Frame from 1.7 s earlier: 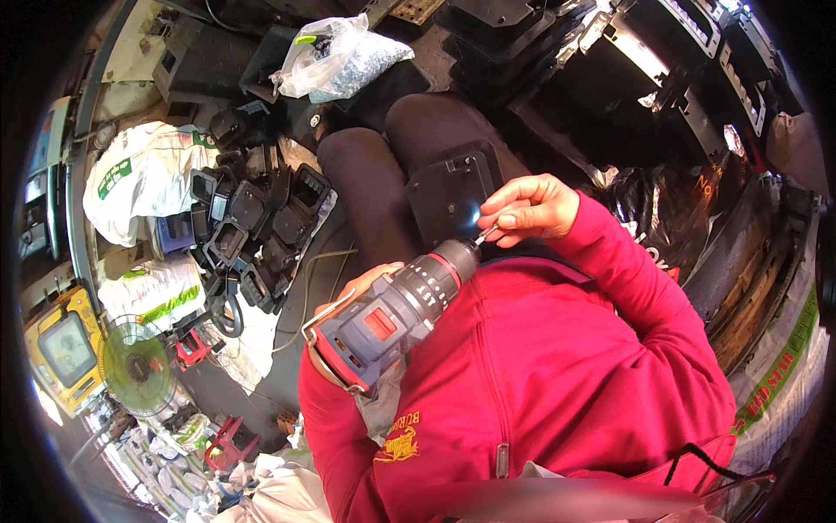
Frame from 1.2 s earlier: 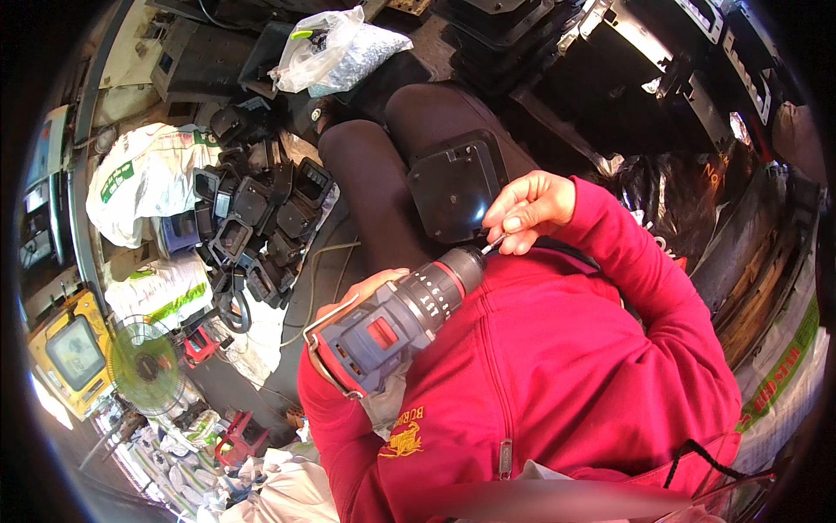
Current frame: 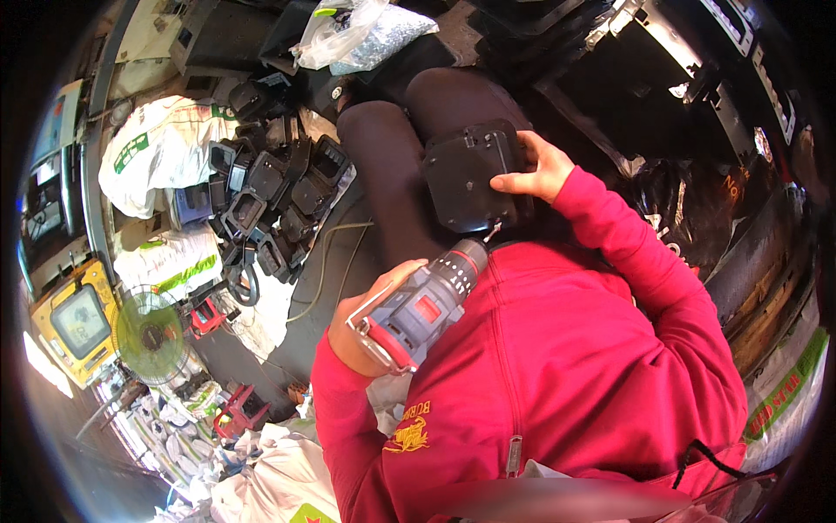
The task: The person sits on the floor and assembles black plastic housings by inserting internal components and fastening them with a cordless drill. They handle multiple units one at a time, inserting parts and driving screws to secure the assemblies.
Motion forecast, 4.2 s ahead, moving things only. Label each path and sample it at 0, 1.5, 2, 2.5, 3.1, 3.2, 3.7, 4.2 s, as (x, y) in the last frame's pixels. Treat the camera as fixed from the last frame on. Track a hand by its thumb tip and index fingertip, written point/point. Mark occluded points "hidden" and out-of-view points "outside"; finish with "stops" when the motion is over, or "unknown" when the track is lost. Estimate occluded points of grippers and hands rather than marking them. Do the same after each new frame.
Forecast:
grey and red cordless drill: (421, 307) (468, 279) (353, 283) (327, 216) (326, 217) (321, 221) (308, 229) (329, 252)
black plastic housing: (475, 177) (477, 166) (476, 190) (463, 206) stops
left hand: (423, 323)/(418, 269) (477, 316)/(461, 240) (376, 304)/(360, 251) (338, 234)/(344, 226) (346, 238)/(338, 215) (341, 242)/(332, 217) (333, 252)/(341, 232) (359, 274)/(357, 247)
right hand: (495, 184)/(509, 138) (493, 180)/(505, 145) (480, 194)/(495, 131) (346, 32)/(342, 27) (345, 34)/(351, 29) (338, 31)/(342, 27) (431, 128)/(407, 92) (445, 134)/(418, 131)

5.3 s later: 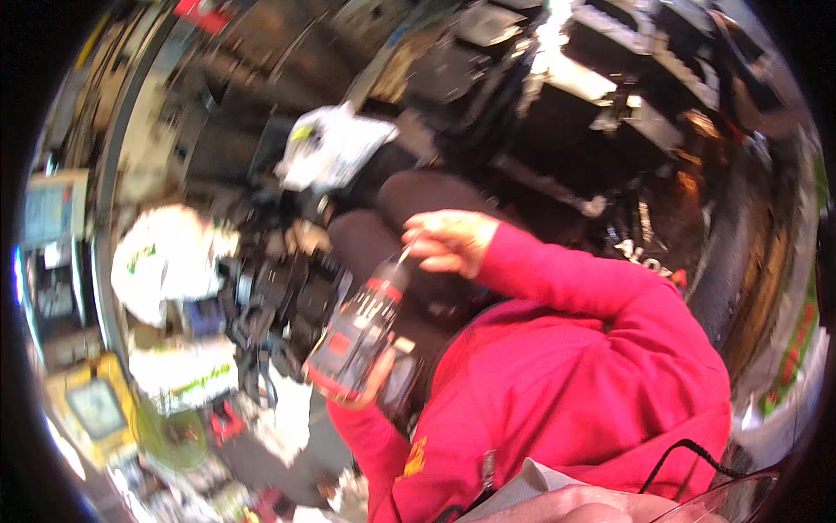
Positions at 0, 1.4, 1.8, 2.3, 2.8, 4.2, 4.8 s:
grey and red cordless drill: (358, 337) (402, 344) (372, 353) (390, 336) (393, 340) (437, 347) (417, 337)
black plastic housing: (451, 290) (451, 290) (452, 275) (457, 281) (455, 284) (418, 242) (357, 306)
left hand: (379, 354)/(363, 329) (407, 353)/(379, 308) (399, 369)/(366, 315) (389, 341)/(381, 302) (404, 340)/(395, 301) (443, 365)/(434, 319) (331, 345)/(307, 320)
right hand: (429, 222)/(412, 223) (437, 227)/(417, 224) (443, 267)/(442, 204) (448, 272)/(442, 242) (447, 275)/(441, 243) (451, 269)/(412, 255) (416, 292)/(373, 297)

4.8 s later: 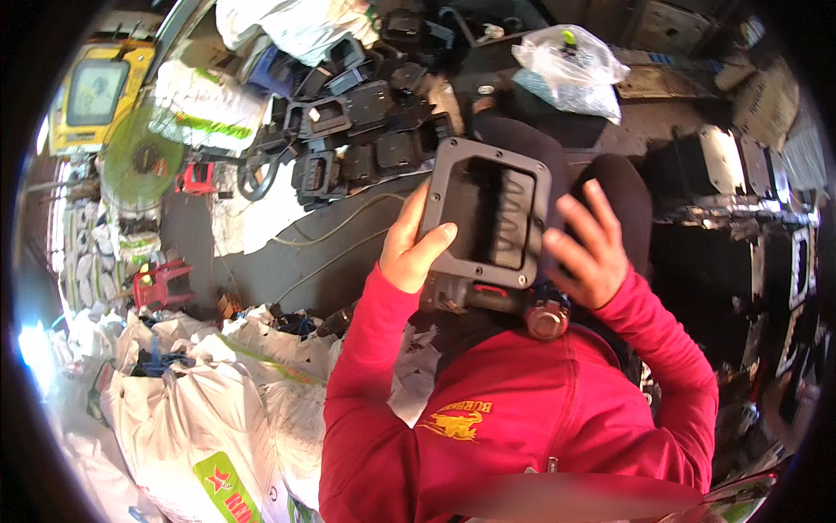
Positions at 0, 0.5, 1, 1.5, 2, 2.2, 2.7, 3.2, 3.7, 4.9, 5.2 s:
black plastic housing: (486, 213) (390, 160) (348, 132) hidden hidden hidden hidden hidden hidden hidden hidden
black plastic housing: hidden hidden hidden hidden (800, 273) (800, 273) (801, 267) (687, 262) (621, 253) (636, 250) (635, 250)
left hand: (450, 229)/(441, 180) (375, 176)/(375, 173) (330, 138)/(332, 147) (428, 169)/(429, 157) (493, 231)/(500, 204) (501, 224)/(506, 201) (493, 225)/(498, 202) (572, 235)/(569, 168) (550, 118)/(550, 98) (565, 58)/(565, 53) (622, 125)/(623, 127)
right hand: (565, 266)/(551, 239) (604, 222)/(609, 187) (607, 212)/(607, 182) (591, 217)/(596, 188) (745, 263)/(761, 252) (773, 268)/(793, 260) (793, 255)/(802, 242) (692, 244)/(676, 242) (626, 254)/(618, 237) (635, 267)/(635, 241) (636, 265)/(635, 240)

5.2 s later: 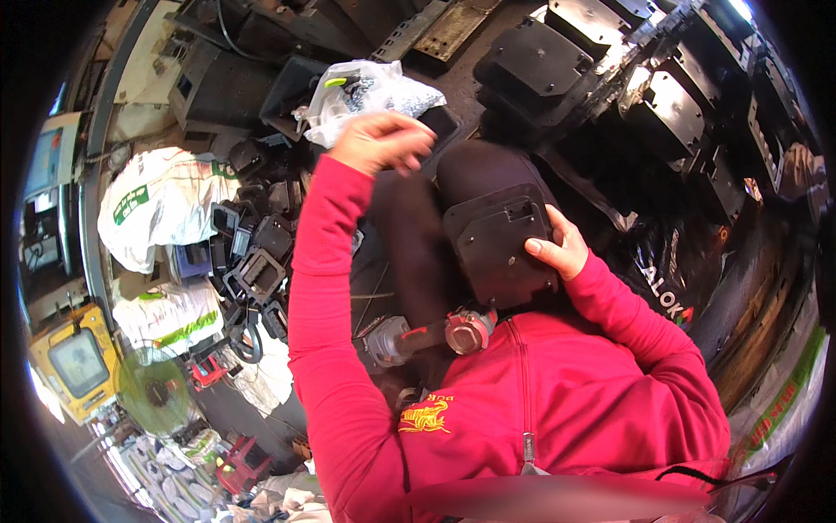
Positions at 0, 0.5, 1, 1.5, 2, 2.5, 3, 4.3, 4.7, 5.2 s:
grey and red cordless drill: (431, 337) (431, 337) (431, 337) (431, 337) (431, 337) (441, 346) (383, 377) (451, 356) (451, 349) (437, 319)
black plastic housing: (503, 246) (499, 255) (499, 255) (499, 255) (499, 256) (518, 270) (500, 284) (498, 278) stops
left hand: (413, 136)/(419, 133) (501, 215)/(508, 209) (509, 215)/(511, 209) (511, 215)/(511, 207) (511, 215)/(513, 204) (443, 354)/(441, 315) (420, 403)/(376, 333) (454, 402)/(441, 302) (471, 359)/(460, 299) (449, 361)/(442, 277)

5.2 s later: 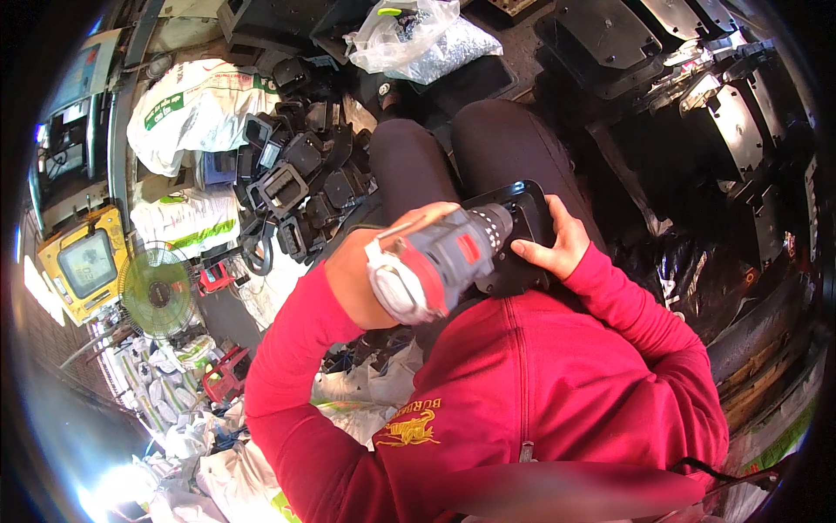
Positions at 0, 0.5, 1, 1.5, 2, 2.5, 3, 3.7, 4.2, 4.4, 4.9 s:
grey and red cordless drill: (438, 261) (358, 40) (372, 54) (320, 148) (371, 282) (392, 292) (404, 296) (400, 317) (429, 313) (425, 305) (444, 292)
left hand: (439, 309)/(453, 219) (382, 63)/(374, 53) (393, 71)/(376, 56) (350, 173)/(349, 151) (400, 305)/(382, 236) (422, 318)/(400, 243) (425, 312)/(408, 243) (416, 319)/(408, 263) (430, 318)/(446, 272) (426, 314)/(442, 263) (431, 310)/(463, 262)
right hand: (516, 246)/(532, 199) (493, 234)/(485, 179) (522, 133)/(514, 112) (458, 71)/(445, 57) (517, 173)/(494, 155) (529, 179)/(508, 159) (532, 180)/(513, 162) (570, 191)/(548, 179) (543, 213)/(541, 215) (545, 217)/(542, 217) (551, 223)/(548, 228)

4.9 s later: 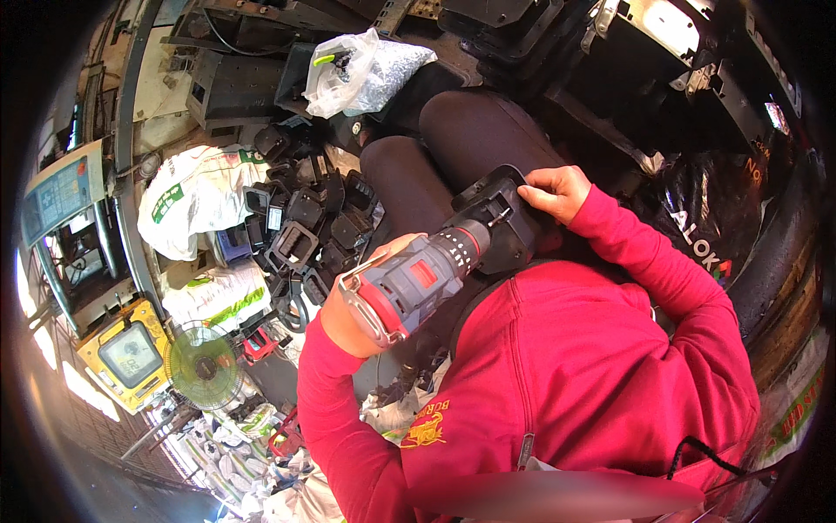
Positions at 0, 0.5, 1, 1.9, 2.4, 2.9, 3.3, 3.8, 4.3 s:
grey and red cordless drill: (415, 280) (411, 277) (407, 285) (432, 304) (442, 310) (425, 309) (448, 307) (441, 304) (414, 309)
black plastic housing: (499, 220) (504, 221) (499, 220) (497, 224) (495, 224) (502, 228) (479, 237) stops
left hand: (421, 304)/(431, 250) (416, 298)/(426, 246) (420, 312)/(420, 247) (444, 313)/(453, 269) (442, 299)/(450, 271) (439, 323)/(424, 261) (457, 327)/(441, 263) (456, 315)/(441, 262) (440, 334)/(416, 261)
right hand: (521, 192)/(524, 199) (505, 202)/(520, 203) (511, 188)/(517, 202) (514, 193)/(524, 210) (513, 194)/(527, 214) (527, 177)/(535, 191) (550, 186)/(515, 162) (536, 190)/(504, 167) (531, 197)/(535, 148)

